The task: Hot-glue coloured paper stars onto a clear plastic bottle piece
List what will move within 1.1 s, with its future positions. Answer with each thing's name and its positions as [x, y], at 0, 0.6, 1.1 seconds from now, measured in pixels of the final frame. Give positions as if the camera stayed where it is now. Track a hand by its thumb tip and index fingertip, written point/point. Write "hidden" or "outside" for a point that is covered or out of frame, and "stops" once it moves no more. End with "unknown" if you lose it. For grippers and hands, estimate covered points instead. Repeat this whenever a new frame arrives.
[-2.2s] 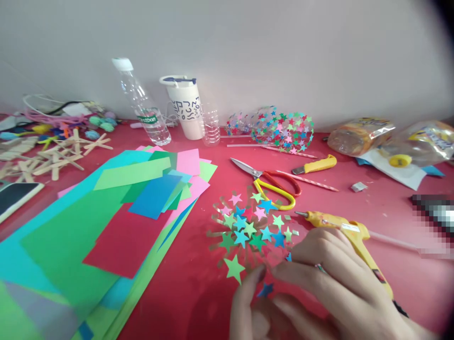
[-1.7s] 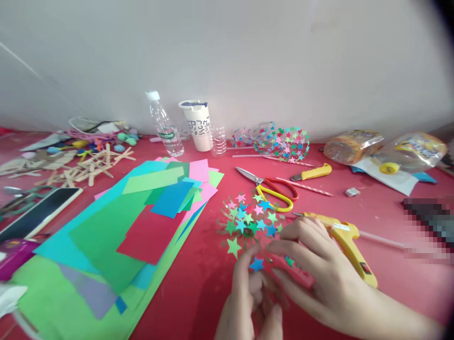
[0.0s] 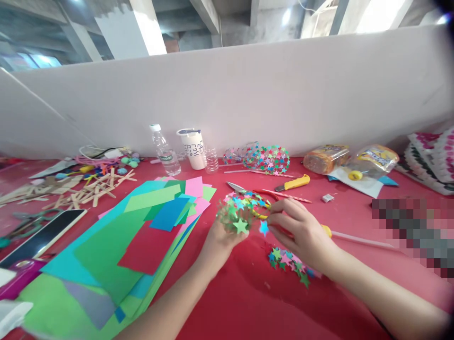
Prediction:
star-decorated green plastic bottle top: [241, 213] [250, 224] [248, 221]
left hand: [251, 231]/[240, 211] [262, 244]/[248, 226] [259, 242]/[244, 222]
right hand: [272, 226]/[265, 227] [276, 223]/[280, 203] [280, 224]/[274, 208]

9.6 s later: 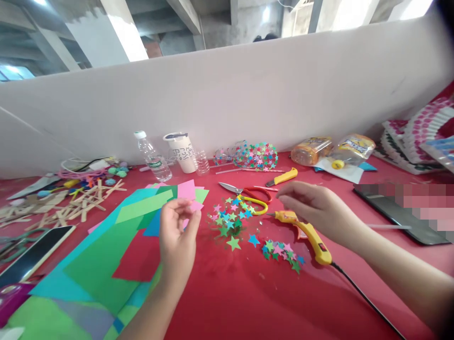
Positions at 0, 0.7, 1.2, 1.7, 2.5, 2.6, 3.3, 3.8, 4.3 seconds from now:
yellow hot glue gun: [303, 226] [303, 226] [303, 226] [303, 226] [303, 226] [303, 222] [318, 232] [322, 249] [317, 250]
pink paper star: hidden hidden [277, 255] [283, 269] [277, 265] [276, 264] [271, 260] [265, 255] [263, 252]
left hand: [200, 211]/[191, 204] [289, 287]/[285, 310] [277, 258]/[282, 279] [280, 263]/[284, 283] [277, 267]/[277, 283] [275, 265]/[276, 281] [271, 263]/[272, 273] [265, 255]/[267, 270] [264, 255]/[267, 270]
right hand: [282, 199]/[281, 204] [283, 248]/[283, 258] [290, 259]/[283, 263] [292, 274]/[284, 275] [296, 242]/[314, 253] [301, 232]/[326, 245] [317, 253]/[310, 250] [313, 260]/[310, 262] [306, 261]/[292, 252]

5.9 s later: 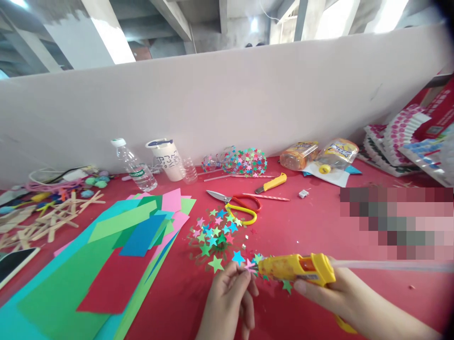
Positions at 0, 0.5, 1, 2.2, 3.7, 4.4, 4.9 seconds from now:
yellow hot glue gun: [304, 269] [306, 272] [302, 233] [296, 230] stops
pink paper star: [249, 267] hidden hidden [276, 305] [230, 264] [223, 265] [226, 271]
right hand: [291, 279]/[284, 283] [295, 281]/[294, 285] [297, 245]/[303, 251] [286, 300]/[278, 303] [239, 260]/[240, 268] [236, 263]/[229, 270] unknown

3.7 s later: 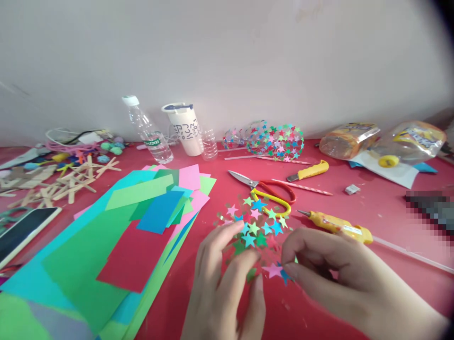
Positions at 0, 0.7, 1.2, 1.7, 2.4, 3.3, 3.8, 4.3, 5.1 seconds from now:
pink paper star: [273, 271] [264, 271] [264, 274] [263, 270] [265, 270] [256, 266] [254, 266] [253, 272] [248, 259]
left hand: [244, 272]/[261, 258] [237, 274]/[258, 262] [245, 275]/[262, 259] [251, 272]/[262, 258] [241, 265]/[257, 274] [244, 258]/[252, 261] [235, 257]/[250, 263] [241, 263]/[248, 279] [231, 256]/[246, 253]
right hand: [286, 268]/[290, 280] [284, 273]/[276, 281] unknown

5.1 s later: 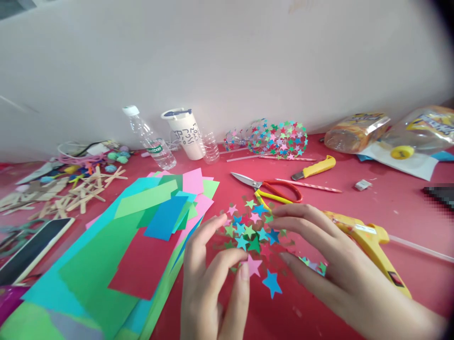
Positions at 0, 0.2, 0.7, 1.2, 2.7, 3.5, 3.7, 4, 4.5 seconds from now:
star-decorated green plastic bottle top: [250, 236] [245, 230] [249, 240] [249, 241] [249, 243] [253, 249] stops
pink paper star: [253, 266] [240, 260] [252, 272] [251, 272] [250, 284] [260, 287] stops
left hand: [236, 263]/[251, 259] [225, 256]/[235, 260] [235, 265]/[247, 265] [235, 266]/[241, 263] [221, 256]/[223, 251] [236, 260]/[235, 228] [243, 273]/[238, 231] [250, 286]/[246, 236] [217, 247]/[211, 216]
right hand: [286, 249]/[267, 228] [286, 250]/[269, 228] [290, 253]/[278, 251] [290, 255]/[276, 253] [292, 277]/[272, 266] [295, 287]/[271, 272] [306, 238]/[284, 225] [306, 298]/[278, 281] [314, 224]/[306, 215]

